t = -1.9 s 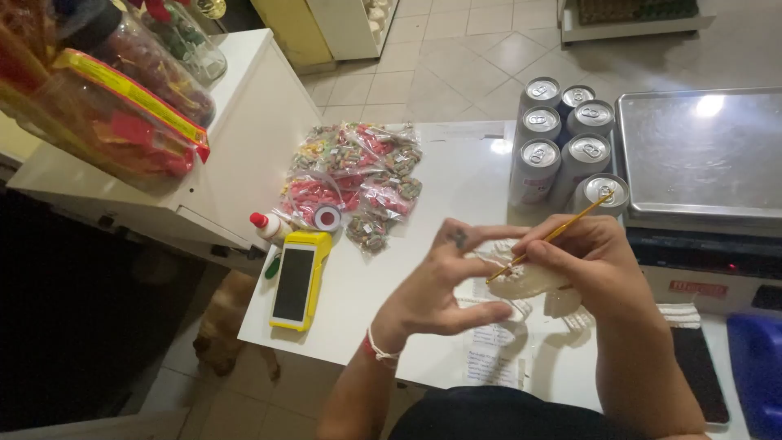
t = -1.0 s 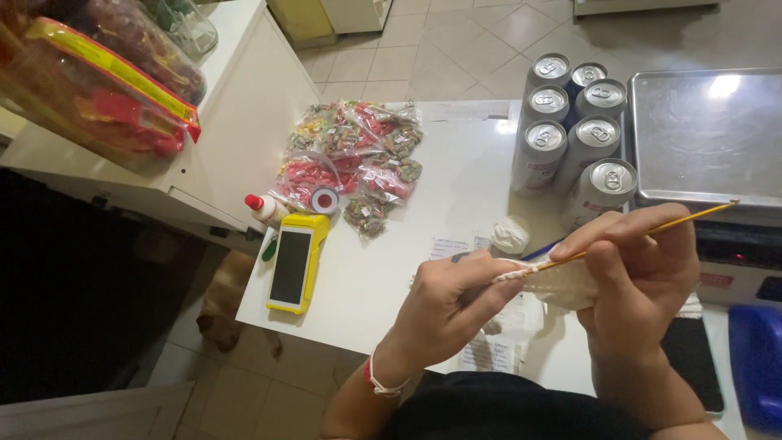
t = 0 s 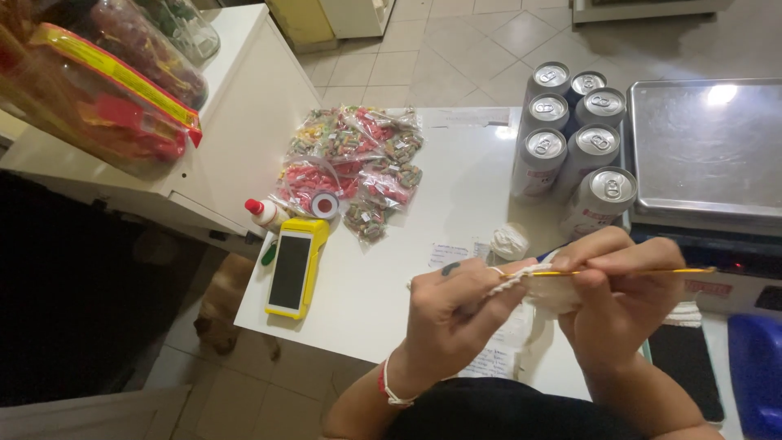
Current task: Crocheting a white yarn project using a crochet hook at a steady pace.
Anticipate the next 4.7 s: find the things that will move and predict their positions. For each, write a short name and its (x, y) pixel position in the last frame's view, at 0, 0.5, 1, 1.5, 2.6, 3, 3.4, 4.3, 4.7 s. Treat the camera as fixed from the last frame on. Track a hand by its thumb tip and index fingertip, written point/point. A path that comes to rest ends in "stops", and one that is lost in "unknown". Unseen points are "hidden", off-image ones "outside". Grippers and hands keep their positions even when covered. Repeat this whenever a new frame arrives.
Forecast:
gold crochet hook: (607, 273) (585, 254) (533, 290) (614, 264) (570, 256) (598, 260) (636, 289) (634, 274) (576, 261)
white crocheted piece: (544, 291) (537, 304) (521, 287) (542, 312) (538, 304) (549, 300) (551, 301) (544, 295) (544, 302)
left hand: (520, 287)/(527, 266) (519, 303)/(524, 290) (515, 280)/(511, 264) (523, 312)/(537, 300) (515, 305)/(512, 310) (524, 303)/(520, 287) (521, 296)/(513, 281) (526, 301)/(523, 287) (529, 308)/(525, 294)
right hand: (588, 277)/(604, 268) (585, 256)/(597, 252) (542, 311)/(549, 323) (599, 268)/(616, 261) (566, 253)/(570, 261) (581, 255)/(608, 252) (593, 278)/(635, 279) (612, 277)/(635, 273) (583, 251)/(594, 261)

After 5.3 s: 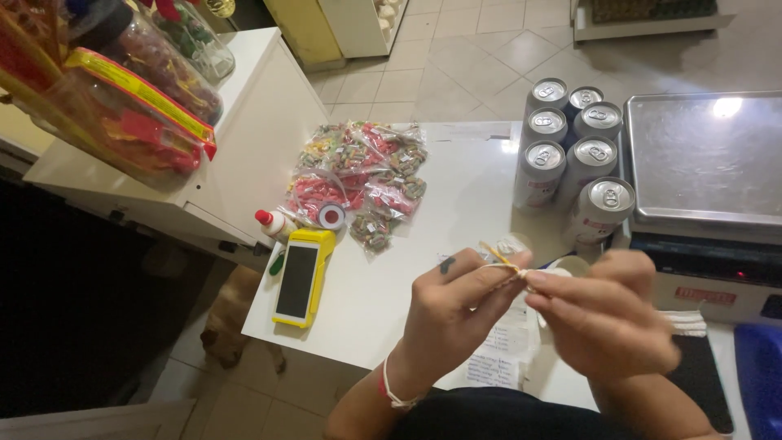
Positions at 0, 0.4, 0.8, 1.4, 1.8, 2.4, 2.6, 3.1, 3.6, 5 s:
gold crochet hook: (519, 270) (618, 262) (590, 256) (543, 259) (561, 256) (549, 258) (566, 266) (562, 273) (529, 266) (552, 254)
white crocheted piece: (528, 284) (538, 313) (530, 338) (525, 303) (510, 299) (501, 296) (512, 306) (528, 315) (524, 309) (534, 298)
left hand: (519, 282)/(523, 257) (521, 313)/(529, 305) (518, 321)/(523, 325) (519, 298)/(499, 307) (502, 286)/(502, 298) (496, 301)/(493, 303) (503, 300)/(501, 304) (512, 315)/(508, 311) (493, 318)/(489, 307) (507, 304)/(509, 288)
right hand: (539, 305)/(538, 305) (608, 266)/(621, 259) (594, 250)/(598, 246) (543, 254)/(554, 263) (517, 282)/(516, 263) (513, 289)/(505, 264) (530, 287)/(498, 263) (532, 288)/(526, 284) (509, 277)/(519, 276) (537, 258)/(547, 258)

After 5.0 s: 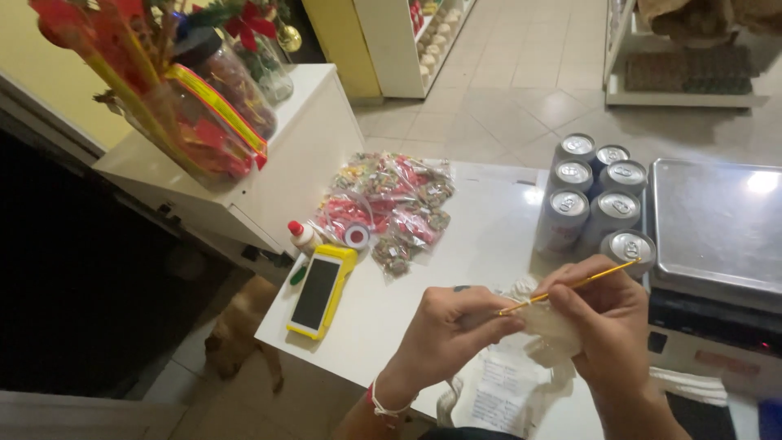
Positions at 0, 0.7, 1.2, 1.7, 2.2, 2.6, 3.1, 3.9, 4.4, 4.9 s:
gold crochet hook: (568, 287) (630, 305) (562, 355) (599, 321) (604, 290) (601, 301) (543, 306) (613, 281) (567, 278) (571, 280)
white crocheted piece: (547, 325) (560, 329) (523, 312) (551, 332) (545, 323) (549, 316) (534, 304) (544, 350) (542, 322) (549, 310)
left hand: (522, 326)/(525, 313) (525, 326)/(528, 306) (515, 304)/(512, 302) (534, 326)/(538, 311) (526, 321)/(529, 310) (533, 310)/(531, 297) (530, 305)/(533, 287) (528, 340)/(531, 339) (532, 318)/(530, 321) (523, 310)/(523, 296)
right hand: (554, 290)/(563, 291) (591, 301)/(613, 300) (536, 336)/(536, 328) (578, 320)/(596, 318) (593, 288)/(622, 283) (578, 298)/(606, 298) (538, 321)/(547, 334) (606, 287)/(616, 283) (563, 275)/(574, 275) (556, 281)/(558, 289)

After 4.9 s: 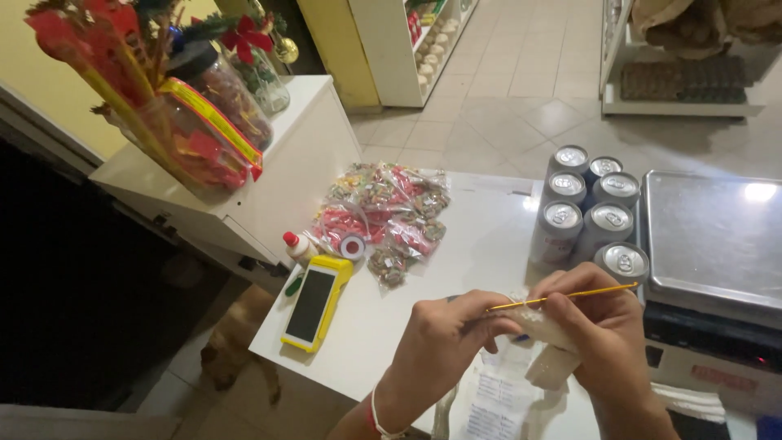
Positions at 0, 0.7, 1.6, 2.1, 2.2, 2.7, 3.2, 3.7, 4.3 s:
gold crochet hook: (563, 297) (557, 313) (560, 303) stops
white crocheted piece: (541, 328) (549, 349) (537, 334) (544, 337) (546, 337) stops
left hand: (515, 328)/(515, 313) (524, 346)/(509, 360) (531, 358)/(508, 344) (527, 347)/(530, 337) (527, 342)/(532, 337) (524, 334)/(532, 328) stops
right hand: (548, 298)/(550, 305) (546, 315)/(550, 321) (546, 304)/(548, 312) stops

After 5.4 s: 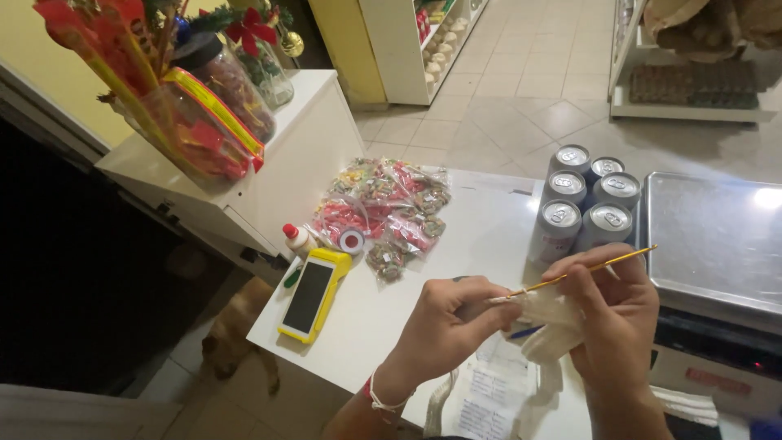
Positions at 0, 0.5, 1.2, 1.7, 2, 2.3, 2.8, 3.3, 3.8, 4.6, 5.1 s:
gold crochet hook: (579, 271) (610, 288) (536, 305) (594, 291) (563, 285) (564, 307) (580, 303) (587, 291) (584, 292) (540, 349) (615, 309)
white crocheted piece: (546, 310) (551, 312) (522, 296) (522, 316) (527, 315) (530, 306) (530, 315) (512, 351) (520, 317) (527, 304) (525, 323)
left hand: (519, 308)/(519, 314) (516, 306)/(520, 294) (513, 297)/(515, 282) (506, 313)/(507, 309) (517, 315)/(518, 309) (505, 287)/(502, 277) (509, 314)/(516, 296) (498, 336)/(506, 336) (518, 321)/(514, 304) (509, 304)/(504, 299) (517, 321)/(514, 310)
right hand: (570, 265)/(580, 271) (581, 278)/(602, 287) (524, 319)/(527, 314) (584, 287)/(601, 282) (566, 277)/(575, 285) (564, 305)/(585, 314) (564, 302)/(580, 301) (586, 289)/(593, 288) (581, 286)/(596, 288) (532, 338)/(524, 326) (596, 303)/(618, 305)

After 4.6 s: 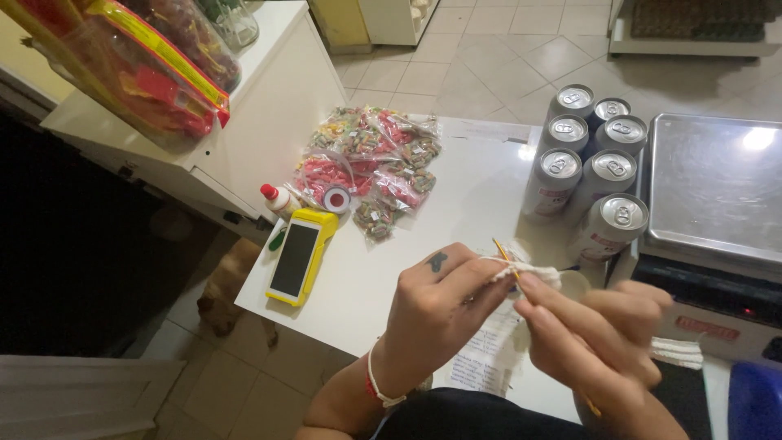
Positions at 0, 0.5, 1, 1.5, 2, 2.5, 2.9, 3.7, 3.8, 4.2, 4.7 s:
gold crochet hook: (546, 326) (633, 280) (587, 264) (559, 288) (616, 258) (560, 253) (573, 258) (655, 297) (655, 298) (628, 324) (539, 281)
white crocheted piece: (532, 276) (528, 297) (532, 288) (529, 290) (527, 326) (526, 303) (541, 295) (562, 299) (562, 300) (550, 296) (521, 274)
left hand: (511, 276)/(505, 270) (520, 296)/(516, 282) (524, 288)/(519, 265) (522, 287)/(526, 249) (524, 328)/(527, 326) (524, 305)/(516, 304) (521, 298)/(513, 278) (532, 289)/(510, 274) (534, 289)/(511, 275) (525, 276)/(508, 270) (520, 279)/(522, 266)
right hand: (537, 314)/(528, 301) (611, 274)/(636, 274) (580, 262)/(600, 256) (549, 289)/(559, 299) (612, 262)/(618, 257) (565, 244)/(576, 249) (565, 258)/(567, 258) (623, 293)/(655, 282) (623, 293)/(654, 283) (584, 305)/(621, 309) (518, 297)/(535, 309)

